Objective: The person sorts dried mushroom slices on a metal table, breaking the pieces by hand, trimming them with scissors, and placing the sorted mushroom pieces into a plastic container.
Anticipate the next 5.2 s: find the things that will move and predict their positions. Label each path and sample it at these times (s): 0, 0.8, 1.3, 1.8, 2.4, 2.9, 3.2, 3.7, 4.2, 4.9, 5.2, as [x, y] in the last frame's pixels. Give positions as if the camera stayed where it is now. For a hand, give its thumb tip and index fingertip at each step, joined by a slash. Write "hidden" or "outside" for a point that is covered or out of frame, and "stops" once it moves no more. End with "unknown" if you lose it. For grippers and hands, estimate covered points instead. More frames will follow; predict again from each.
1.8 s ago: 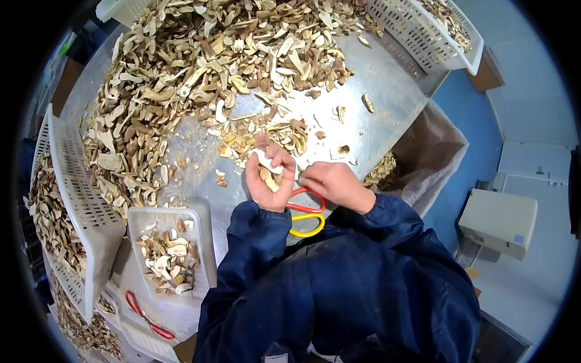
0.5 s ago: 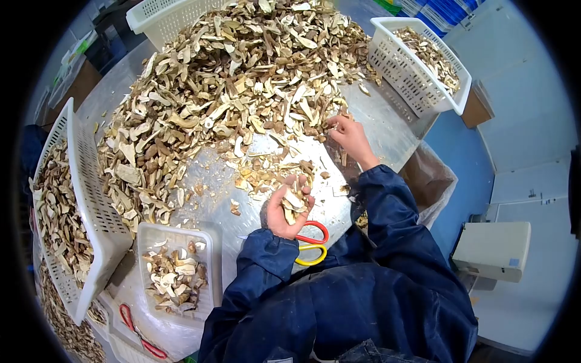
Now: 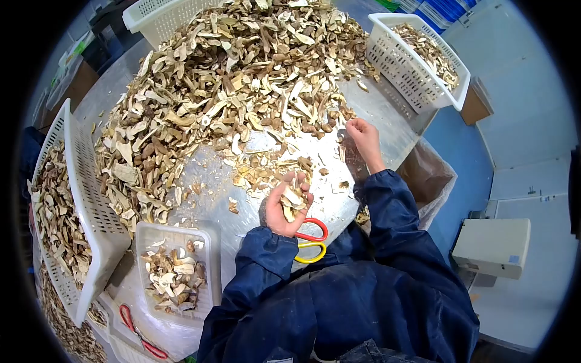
handful of dried mushroom pieces: [291, 201] [292, 201] [292, 200] [292, 199] [291, 199] [290, 200] [297, 202] [302, 206] [308, 211] [304, 210] [314, 206]
small bunch of brown mushroom bits: hidden hidden hidden hidden [368, 137] [353, 146] [342, 152] [335, 182] [344, 179] [344, 178] hidden
long pale mushroom slice: hidden hidden hidden hidden hidden hidden [306, 155] [298, 182] [301, 184] hidden hidden
left hand: [282, 185]/[289, 175] [283, 184]/[290, 174] [282, 185]/[290, 174] [281, 184]/[289, 174] [281, 184]/[288, 173] [282, 184]/[288, 173] [286, 182]/[295, 172] [296, 184]/[300, 179] [304, 185]/[309, 180] [291, 188]/[303, 183] [296, 193]/[312, 182]
right hand: [348, 125]/[348, 126] [337, 127]/[334, 127] [363, 119]/[359, 118] [321, 118]/[331, 117] [376, 130]/[363, 126] [326, 141]/[332, 139] [324, 159]/[327, 161] [316, 187]/[315, 186] [326, 182]/[326, 182] [366, 152]/[336, 152] [366, 162]/[331, 162]

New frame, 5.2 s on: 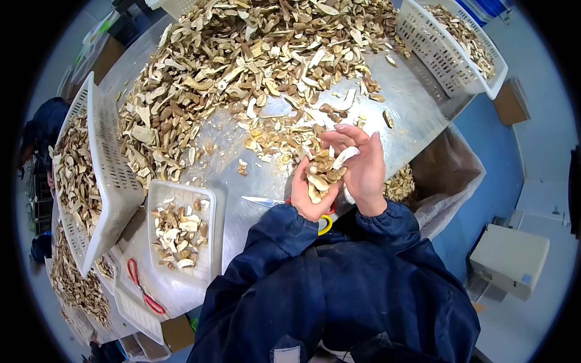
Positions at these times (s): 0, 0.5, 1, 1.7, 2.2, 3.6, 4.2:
handful of dried mushroom pieces: [323, 176] [307, 179] [281, 185] [168, 239] hidden hidden hidden
left hand: [304, 160]/[322, 150] [294, 160]/[314, 147] [257, 171]/[274, 156] [154, 255]/[155, 249] [251, 205]/[266, 189] [320, 164]/[323, 159] [310, 161]/[316, 159]
right hand: [377, 132]/[338, 128] [319, 166]/[321, 148] [296, 174]/[294, 166] [322, 154]/[317, 146] [300, 189]/[292, 181] [349, 156]/[353, 150] [338, 150]/[342, 154]

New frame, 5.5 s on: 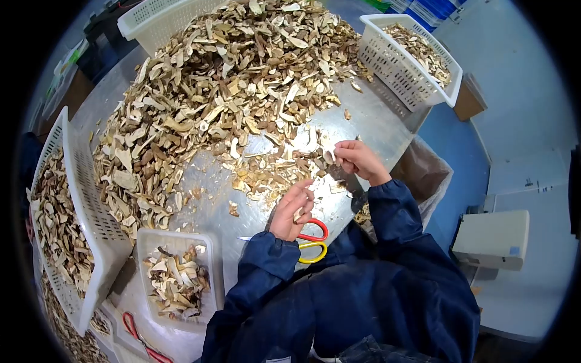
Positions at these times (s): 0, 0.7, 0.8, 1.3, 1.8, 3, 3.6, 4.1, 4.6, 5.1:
thin pale mushroom slice: hidden [304, 194] [304, 195] [307, 198] [294, 212] [300, 214] [299, 212] hidden hidden hidden
handful of brown mushroom pieces: hidden hidden hidden hidden hidden [336, 156] [338, 164] [299, 207] [301, 205] [297, 212]
left hand: [304, 194]/[310, 181] [307, 194]/[311, 189] [306, 194]/[310, 190] [302, 194]/[305, 196] [290, 187]/[296, 194] [304, 191]/[318, 185] [297, 187]/[317, 185] [293, 191]/[302, 193] [293, 190]/[307, 192] [295, 192]/[299, 201]
right hand: [336, 152]/[335, 156] [315, 193]/[312, 195] [315, 195]/[313, 196] [319, 197]/[314, 198] [339, 150]/[338, 152] [335, 148]/[332, 152] [347, 140]/[324, 146] [323, 158]/[324, 153] [305, 165]/[307, 156] [338, 157]/[338, 160]

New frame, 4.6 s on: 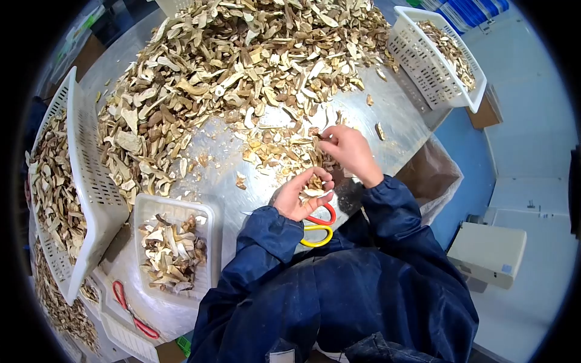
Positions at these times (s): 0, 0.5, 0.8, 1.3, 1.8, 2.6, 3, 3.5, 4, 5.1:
handful of brown mushroom pieces: [314, 185] [309, 192] [311, 193] [311, 190] [313, 191] [311, 195] [303, 193] [312, 199] hidden hidden
curved white mushroom slice: [330, 119] [330, 119] hidden hidden hidden [316, 175] [308, 173] [323, 183] hidden hidden
left hand: [307, 169]/[321, 173] [310, 171]/[312, 181] [315, 173]/[320, 176] [312, 170]/[323, 162] [313, 173]/[319, 171] [317, 177]/[318, 170] [303, 173]/[305, 164] [314, 180]/[314, 171] [155, 260]/[148, 259] [283, 175]/[267, 154]
right hand: [323, 144]/[325, 136] [357, 141]/[356, 144] [337, 131]/[335, 125] [334, 134]/[329, 138] [328, 142]/[339, 143] [335, 183]/[334, 182] [365, 156]/[366, 151] [339, 187]/[336, 193] [385, 146]/[385, 136] [367, 114]/[361, 125]

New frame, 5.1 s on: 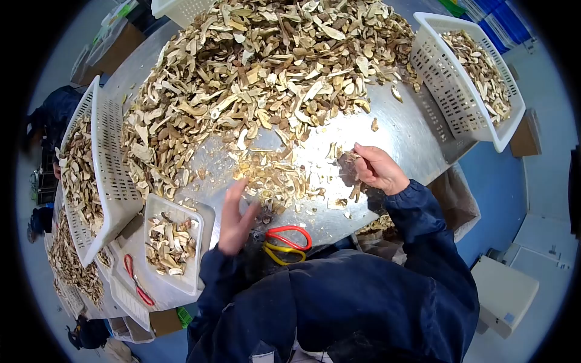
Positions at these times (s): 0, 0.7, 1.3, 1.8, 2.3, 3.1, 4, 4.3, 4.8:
heap of mushroom crumbs and scraps: [275, 179] [303, 182] [295, 184] [314, 179] [375, 231] hidden hidden hidden hidden
small bunch of mushroom slices: hidden hidden [311, 214] [250, 237] [255, 195] [250, 185] [258, 199] [254, 210] [260, 200]
left hand: [255, 203]/[245, 181] [282, 213]/[270, 182] [307, 219]/[316, 219] [247, 233]/[260, 241] [251, 183]/[261, 185] [233, 180]/[250, 164] [260, 191]/[273, 180] [258, 192]/[266, 196] [250, 188]/[272, 177]
right hand: [356, 147]/[348, 159] [337, 152]/[333, 147] [319, 219]/[317, 212] [271, 195]/[270, 178] [407, 202]/[415, 193] [311, 131]/[296, 117] [287, 178]/[288, 187] [306, 145]/[310, 136] [304, 166]/[305, 159]

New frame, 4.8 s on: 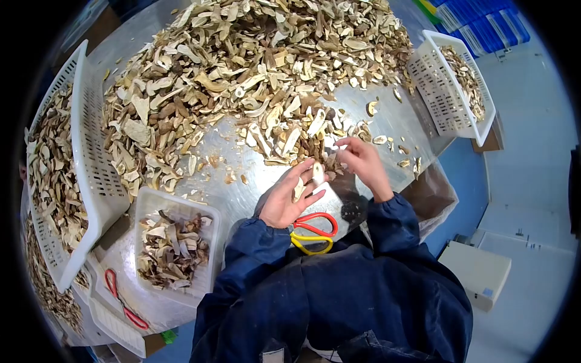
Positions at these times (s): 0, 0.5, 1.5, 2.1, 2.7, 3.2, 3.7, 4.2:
small bunch of mushroom slices: [304, 185] [297, 195] [288, 196] [298, 197] [289, 201] [287, 198] [295, 194] [297, 191]
left hand: [297, 172]/[314, 162] [299, 176]/[309, 176] [291, 178]/[292, 178] [301, 181]/[311, 164] [285, 175]/[298, 175] [285, 171]/[296, 171] [298, 178]/[301, 175] [313, 186]/[308, 182]
right hand: [341, 153]/[338, 146] [325, 172]/[324, 168] [374, 148]/[371, 153] [339, 170]/[337, 174] [333, 156]/[334, 150] [326, 147]/[332, 149] [323, 176]/[323, 176] [316, 185]/[315, 189]

